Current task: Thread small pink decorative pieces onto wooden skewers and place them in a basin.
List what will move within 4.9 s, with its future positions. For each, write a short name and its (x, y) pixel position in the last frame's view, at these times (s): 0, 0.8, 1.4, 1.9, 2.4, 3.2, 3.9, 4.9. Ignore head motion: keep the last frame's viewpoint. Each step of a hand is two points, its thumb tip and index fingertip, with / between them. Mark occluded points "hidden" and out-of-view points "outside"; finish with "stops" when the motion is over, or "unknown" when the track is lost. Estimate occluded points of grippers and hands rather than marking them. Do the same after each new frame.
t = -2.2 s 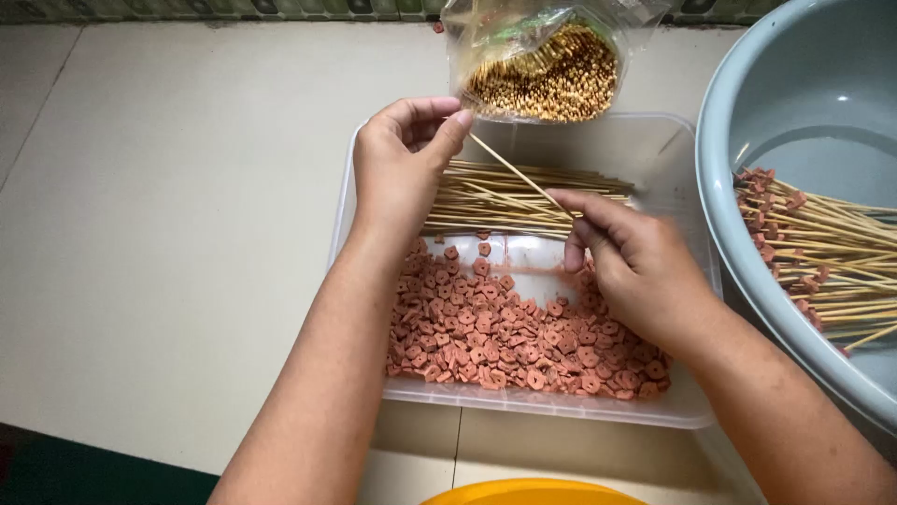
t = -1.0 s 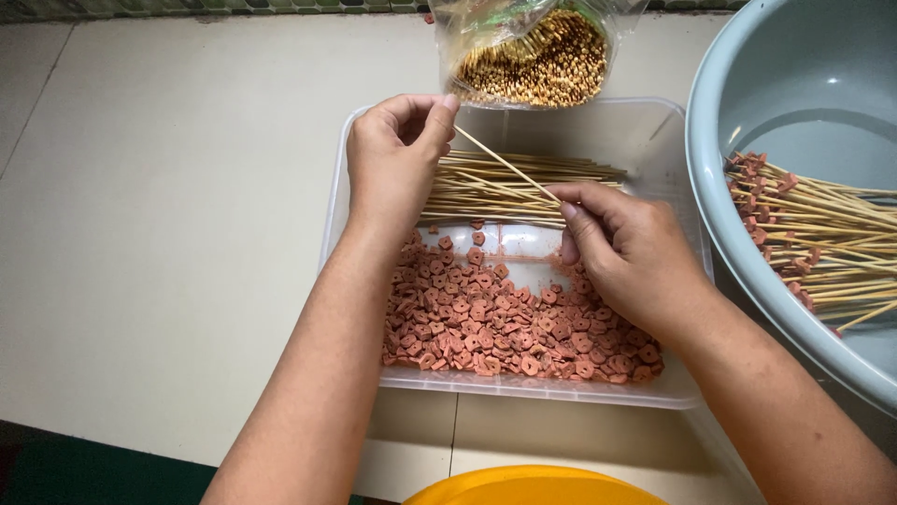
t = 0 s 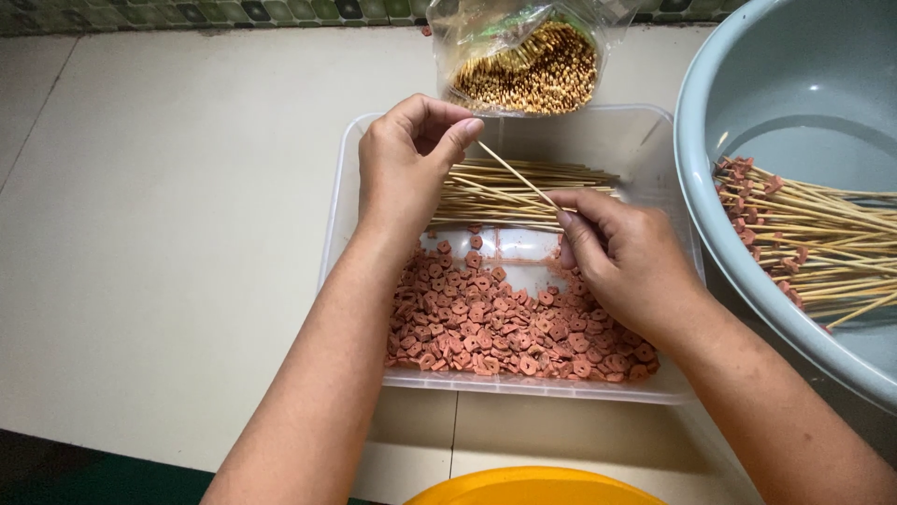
wooden skewer: (520, 177) (507, 179) (524, 221) hidden hidden hidden hidden hidden
wooden skewer: hidden hidden hidden hidden hidden hidden (556, 177) (520, 185)
left hand: (479, 123)/(472, 124) (463, 118)/(458, 127) (507, 218)/(510, 213) (492, 162)/(496, 157) (515, 80)/(499, 86) (547, 48)/(542, 45) (650, 342)/(670, 339) (499, 330)/(504, 323)
right hand: (565, 218)/(540, 202) (566, 218)/(541, 202) (567, 229)/(539, 215) (558, 228)/(537, 218) (543, 261)/(516, 246) (556, 253)/(519, 232) (577, 208)/(570, 152) (554, 224)/(540, 203)

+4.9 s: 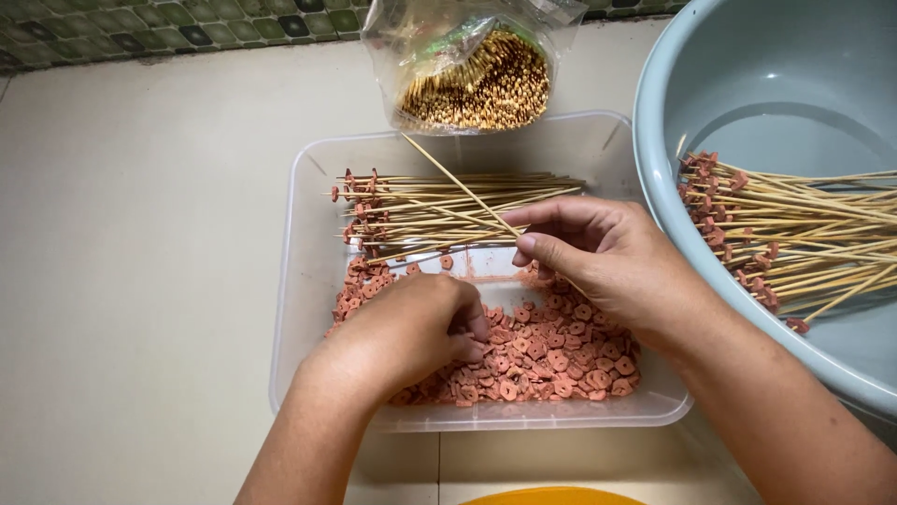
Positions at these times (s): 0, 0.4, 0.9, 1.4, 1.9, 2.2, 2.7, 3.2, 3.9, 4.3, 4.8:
left hand: (473, 354)/(478, 345) (486, 342)/(493, 350) (489, 351)/(502, 329) (464, 228)/(483, 226) (420, 166)/(419, 133) (417, 155)/(407, 126) (412, 164)/(408, 141) (424, 173)/(426, 153) (415, 171)/(411, 140) (422, 176)/(421, 143) (425, 166)/(418, 139)
right hand: (518, 241)/(503, 219) (517, 237)/(502, 217) (519, 235)/(502, 215) (526, 229)/(496, 215) (522, 240)/(489, 207) (526, 242)/(489, 206) (525, 246)/(492, 213) (528, 248)/(492, 214) (519, 252)/(496, 216) (525, 247)/(513, 253) (526, 236)/(510, 226)

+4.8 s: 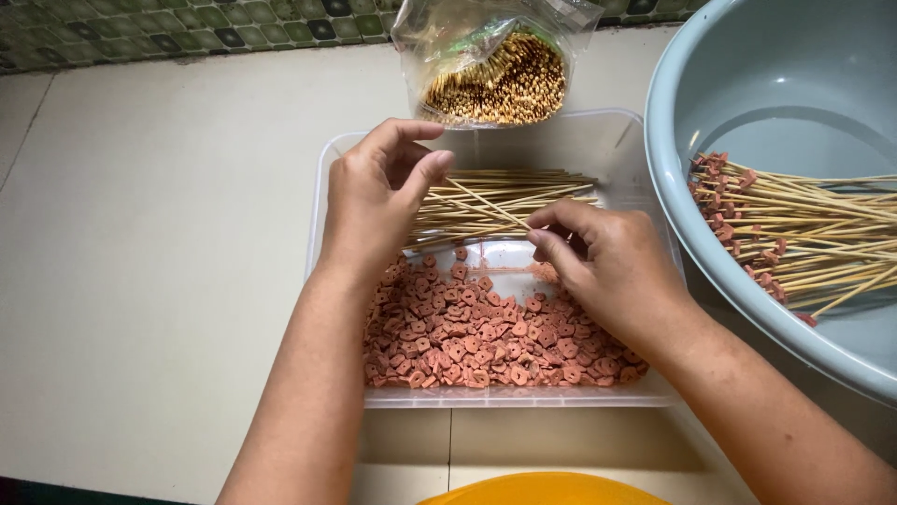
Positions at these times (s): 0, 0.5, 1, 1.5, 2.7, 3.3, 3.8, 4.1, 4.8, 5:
wooden skewer: (491, 205) (473, 171) hidden hidden hidden hidden hidden hidden hidden hidden
wooden skewer: hidden hidden hidden hidden (539, 157) (547, 151) (546, 150) (539, 155) (498, 181) (500, 180)
left hand: (448, 159)/(443, 133) (405, 143)/(396, 143) (461, 153)/(446, 142) (485, 68)/(467, 79) (568, 326)/(571, 328) (537, 369)/(560, 376) (530, 349)/(555, 353) (524, 276)/(535, 269) (425, 124)/(413, 104) (421, 125)/(409, 103)
right hand: (542, 227)/(528, 218) (554, 220)/(537, 168) (534, 245)/(508, 222) (528, 269)/(498, 251) (543, 220)/(519, 190) (556, 202)/(532, 182) (556, 201)/(532, 186) (554, 202)/(528, 185) (556, 233)/(508, 180) (546, 225)/(509, 180)

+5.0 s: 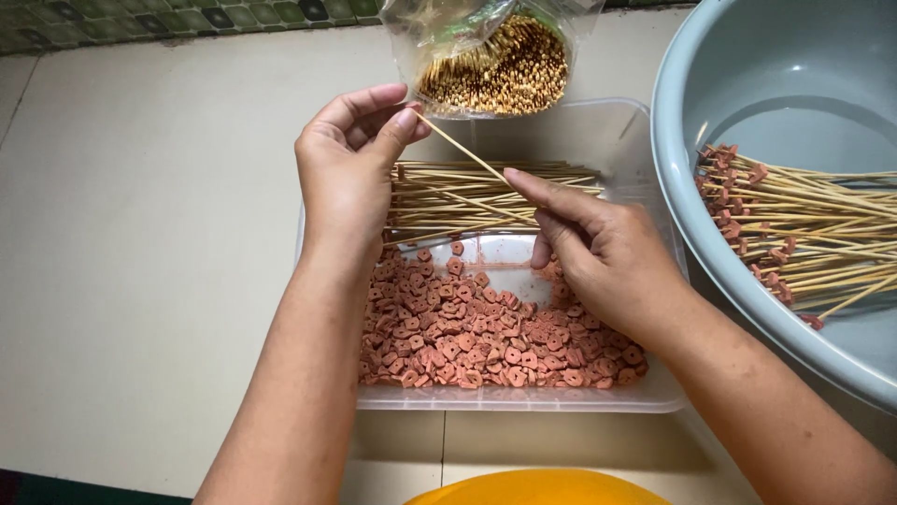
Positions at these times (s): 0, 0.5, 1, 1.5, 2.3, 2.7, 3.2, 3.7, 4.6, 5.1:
wooden skewer: (498, 174) (499, 178) (496, 177) (492, 192) hidden hidden hidden hidden hidden hidden
small pink flower-shaped piece: (415, 108) (424, 116) (430, 120) hidden hidden hidden hidden hidden hidden hidden
left hand: (415, 115)/(403, 91) (427, 123)/(416, 99) (433, 131)/(429, 111) (476, 157)/(460, 144) (453, 182)/(453, 184) (448, 171)/(449, 169) (445, 92)/(463, 70) (447, 42)/(449, 63) (456, 66)/(450, 60) (417, 56)/(441, 57)
right hand: (545, 221)/(507, 173) (553, 226)/(507, 177) (548, 222)/(509, 178) (537, 225)/(514, 200) (540, 228)/(522, 179) (540, 232)/(518, 189) (542, 236)/(517, 196) (543, 238)/(517, 201) (539, 239)/(516, 210) (541, 232)/(514, 209)

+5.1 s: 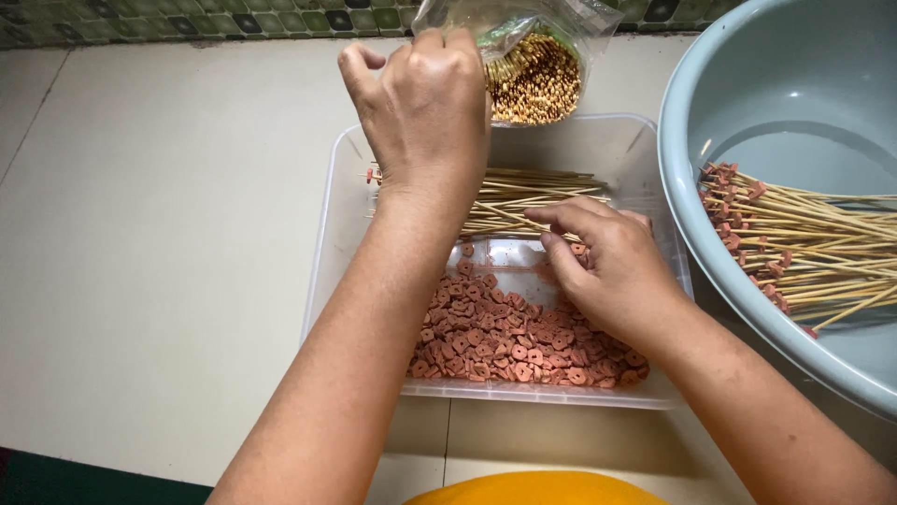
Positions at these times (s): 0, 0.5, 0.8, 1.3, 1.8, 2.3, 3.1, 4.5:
wooden skewer: hidden hidden (546, 152) (524, 171) (519, 175) (514, 177) (519, 174) (496, 196)
left hand: (442, 65)/(463, 67) (487, 99)/(507, 94) (611, 250)/(605, 280) (609, 378)/(585, 365) (549, 348)/(556, 353) (542, 354)/(567, 367) (512, 189)/(522, 185) (422, 137)/(415, 119)
right hand: (550, 236)/(524, 213) (573, 197)/(549, 179) (591, 171)/(564, 159) (557, 213)/(535, 192) (555, 216)/(531, 195) (553, 217)/(530, 198) (552, 218)/(522, 186) (548, 242)/(507, 196)

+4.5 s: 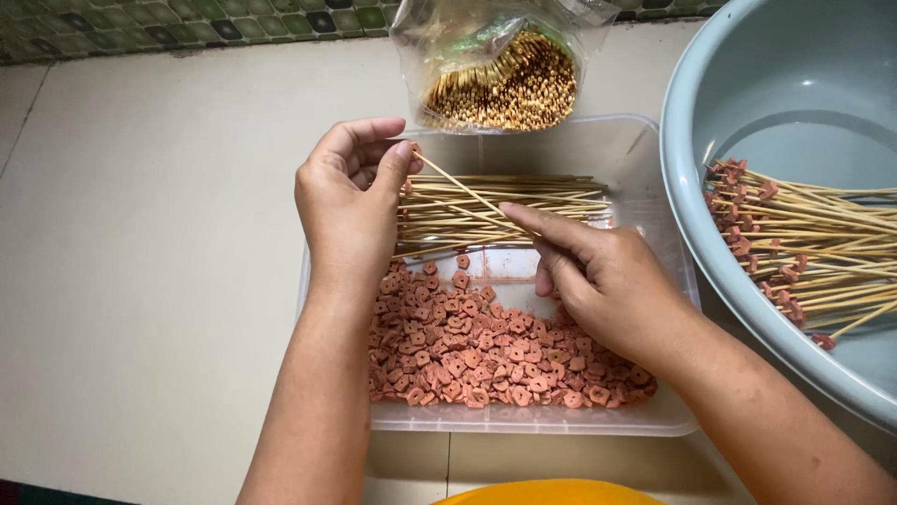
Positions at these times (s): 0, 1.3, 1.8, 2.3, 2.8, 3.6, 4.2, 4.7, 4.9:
wooden skewer: (491, 206) (492, 208) (497, 210) (502, 224) hidden hidden hidden hidden hidden
wooden skewer: hidden hidden hidden hidden hidden hidden hidden (566, 175) (538, 174)
left hand: (409, 146)/(401, 127) (434, 156)/(433, 145) (449, 159)/(432, 145) (499, 233)/(491, 217) (450, 203)/(473, 189) (461, 89)/(463, 89) (494, 78)/(491, 81) (631, 271)/(616, 307) (616, 354)/(577, 330)
right hand: (547, 252)/(502, 205) (560, 259)/(508, 208) (550, 249)/(518, 219) (543, 252)/(516, 218) (543, 242)/(540, 167) (540, 254)/(526, 190) (542, 253)/(524, 206) (602, 182)/(577, 151) (563, 220)/(543, 187)

